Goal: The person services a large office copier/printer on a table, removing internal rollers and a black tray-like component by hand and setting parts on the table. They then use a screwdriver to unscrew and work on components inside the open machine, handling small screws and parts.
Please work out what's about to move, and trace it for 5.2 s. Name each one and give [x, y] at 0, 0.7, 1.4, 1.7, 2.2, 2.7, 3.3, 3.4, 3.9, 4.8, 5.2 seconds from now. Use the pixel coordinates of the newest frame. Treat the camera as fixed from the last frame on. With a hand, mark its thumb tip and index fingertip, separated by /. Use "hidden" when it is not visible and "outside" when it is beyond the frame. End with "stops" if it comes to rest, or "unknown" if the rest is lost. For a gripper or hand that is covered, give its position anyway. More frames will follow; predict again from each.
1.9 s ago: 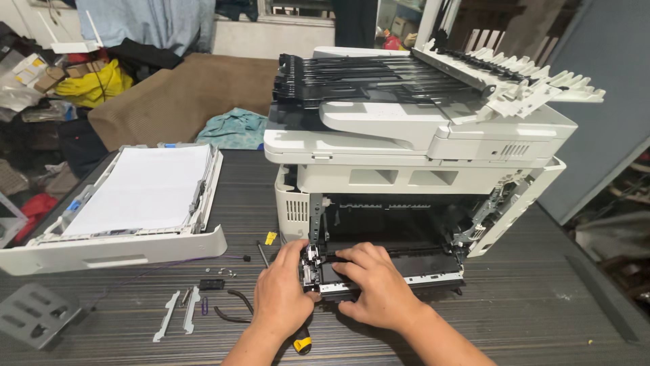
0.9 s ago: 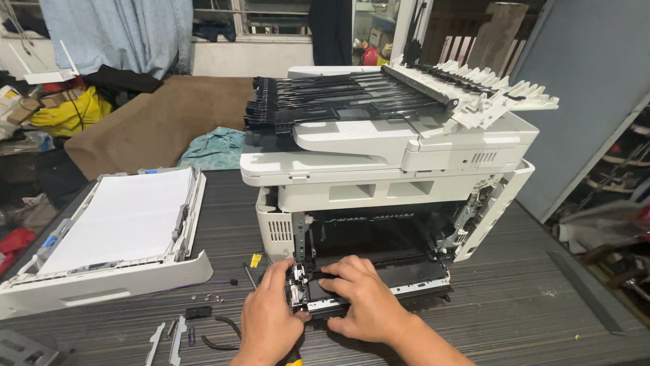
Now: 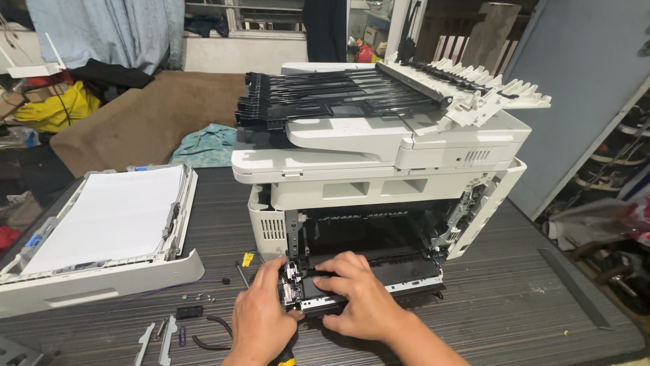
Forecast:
black fuser cover with metal strip: [380, 280] [388, 283] [351, 302] [287, 301] [205, 287] [126, 266] [198, 272] [203, 273] [232, 239] stops
left hand: [301, 315]/[284, 255] [299, 317]/[283, 257] [271, 307]/[271, 269] [161, 322]/[206, 329] [145, 357]/[175, 346] [106, 275]/[126, 289] [183, 288]/[200, 288] [190, 289]/[205, 285] [189, 281]/[196, 271] [201, 284]/[199, 277] [203, 288]/[194, 275]
right hand: [328, 319]/[319, 284] [339, 324]/[326, 286] outside/[270, 332] outside outside [190, 352]/[183, 321] [216, 306]/[228, 291] [224, 305]/[234, 290] [247, 261]/[253, 256] [237, 277]/[245, 270] [300, 299]/[302, 277]

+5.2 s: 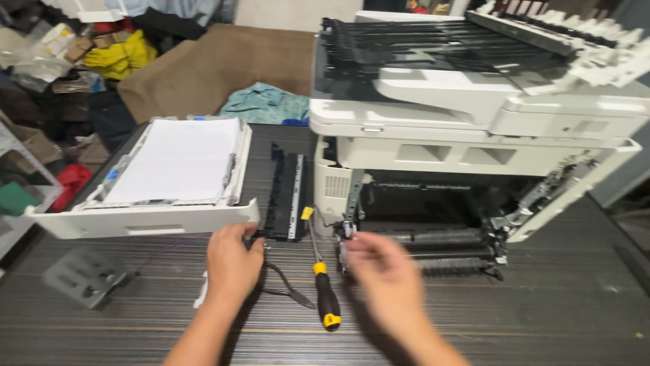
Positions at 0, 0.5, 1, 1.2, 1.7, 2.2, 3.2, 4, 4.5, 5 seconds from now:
black fuser film sleeve: [437, 251] [410, 252] [414, 253] [413, 250] [414, 247] [414, 238] [412, 248] stops
left hand: [261, 238]/[252, 225] [357, 267]/[333, 243] [358, 273]/[332, 246] [355, 272]/[330, 246] [353, 270]/[332, 245] [353, 269]/[333, 244] [326, 221]/[329, 233] stops
right hand: [356, 260]/[358, 240] [486, 257]/[497, 250] [488, 260]/[505, 249] [497, 251]/[509, 242] [514, 231]/[508, 232] [523, 217]/[515, 216] [521, 233]/[514, 234] [511, 234]/[503, 237] [505, 239]/[498, 242] [500, 239]/[495, 242]

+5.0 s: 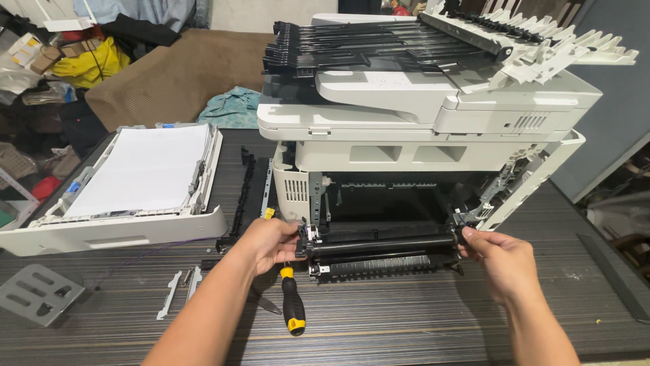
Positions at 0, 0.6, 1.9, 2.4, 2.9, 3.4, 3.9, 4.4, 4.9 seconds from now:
black fuser film sleeve: [381, 246] [382, 247] [369, 231] [381, 237] [384, 244] [375, 237] [367, 237] [368, 232] [369, 230]
gray fuser heater bar with wires: [304, 250] [305, 253] [282, 235] [291, 250] [295, 254] [289, 243] [278, 237] stops
left hand: [295, 225]/[302, 230] [299, 228]/[305, 229] [259, 241]/[272, 221] [269, 260]/[287, 259] [294, 271]/[301, 250] [282, 240]/[288, 238] [270, 236]/[277, 231] stops
right hand: [467, 234]/[463, 236] [466, 233]/[461, 236] [456, 244]/[466, 243] [465, 242]/[481, 239] [467, 247]/[471, 213] [465, 245]/[465, 218] [463, 246]/[461, 221] [449, 250]/[449, 228] [442, 240]/[457, 218]

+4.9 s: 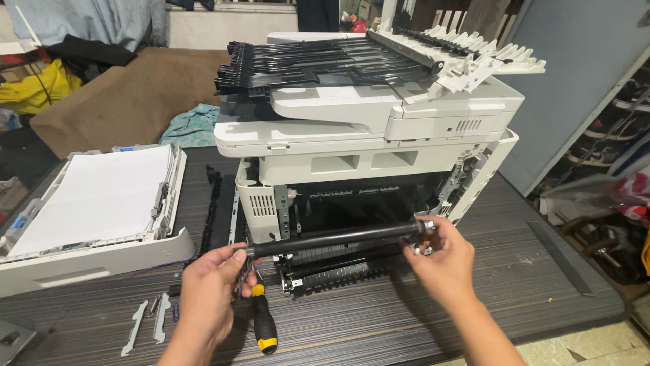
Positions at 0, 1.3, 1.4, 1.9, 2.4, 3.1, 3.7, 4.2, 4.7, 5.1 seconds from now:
black fuser film sleeve: [335, 238] [249, 235] [245, 236] [247, 239] [283, 249] [396, 220] [330, 263] [236, 268] [181, 270] [178, 273]
gray fuser heater bar with wires: [248, 252] [164, 271] [162, 273] [163, 275] [200, 266] [192, 247] [162, 302] [175, 299] [153, 300] [156, 300]
small black end cap: [412, 242] hidden hidden hidden [228, 286] [228, 286] hidden hidden hidden hidden
left hand: [241, 254]/[246, 248] [143, 277]/[151, 269] [141, 279]/[151, 270] [142, 280]/[152, 272] [155, 274]/[163, 262] [63, 295]/[77, 283] [30, 332]/[48, 323] [76, 306]/[90, 308] [81, 306]/[76, 303] [84, 305]/[78, 299]
right hand: [405, 241]/[416, 219] [218, 300]/[234, 283] [221, 298]/[238, 283] [209, 309]/[214, 291] [250, 262]/[251, 250] [355, 231]/[367, 220] [277, 287]/[290, 275] [212, 290]/[214, 268] [179, 284]/[157, 263] [173, 281]/[156, 267]

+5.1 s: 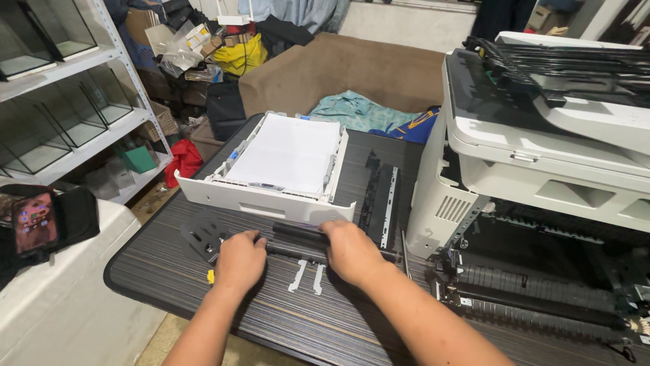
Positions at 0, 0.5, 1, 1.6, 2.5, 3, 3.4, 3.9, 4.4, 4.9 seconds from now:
gray fuser heater bar with wires: [300, 254] [305, 256] [315, 258] stops
black roller with white gear: [533, 308] [533, 308] [533, 308] [546, 300] [586, 298] [591, 291] [631, 297] outside [623, 304] [563, 361]
left hand: [262, 238]/[256, 232] [273, 238]/[267, 223] [455, 289]/[458, 259] [507, 319]/[528, 279] [523, 304]/[516, 284] [531, 302]/[522, 276] [565, 305]/[559, 282] [570, 304]/[570, 277] [561, 309]/[560, 281] [517, 358]/[526, 341]
right hand: [334, 247]/[323, 229] [343, 256]/[335, 234] [583, 298]/[589, 288] [630, 324]/[626, 323] outside [623, 332]/[631, 314] outside outside outside outside

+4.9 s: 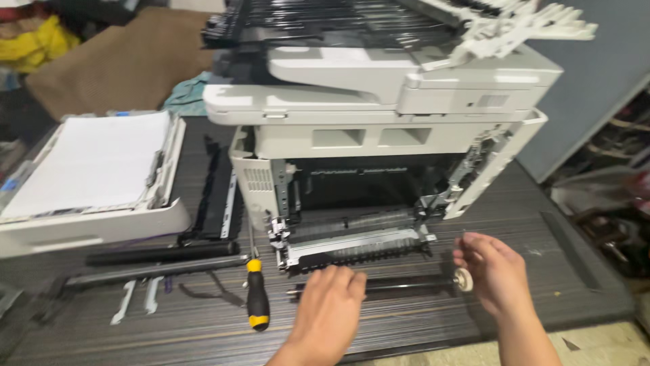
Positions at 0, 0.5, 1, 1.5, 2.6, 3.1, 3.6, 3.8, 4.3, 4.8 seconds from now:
black roller with white gear: [381, 287] [371, 290] stops
metal and black plastic fuser frame: [352, 243] [352, 243] [352, 243] [354, 245] [361, 228] [359, 228] [358, 224] [358, 221] [360, 232] [359, 239]
left hand: [352, 297]/[359, 279] [348, 301]/[351, 282] [349, 303]/[350, 274] [283, 252]/[255, 236] [267, 258]/[274, 232] [275, 245]/[272, 232] [285, 253]/[273, 238] [284, 254]/[271, 239] [285, 245]/[280, 225] [282, 230]/[280, 231]
right hand: [469, 238]/[463, 238] [438, 250]/[439, 246] [457, 239]/[454, 232] [437, 224]/[434, 230] [443, 228]/[435, 230] [466, 207]/[441, 211] [462, 215]/[448, 198] [465, 216]/[451, 198] [457, 212]/[440, 212] [446, 204]/[445, 213]

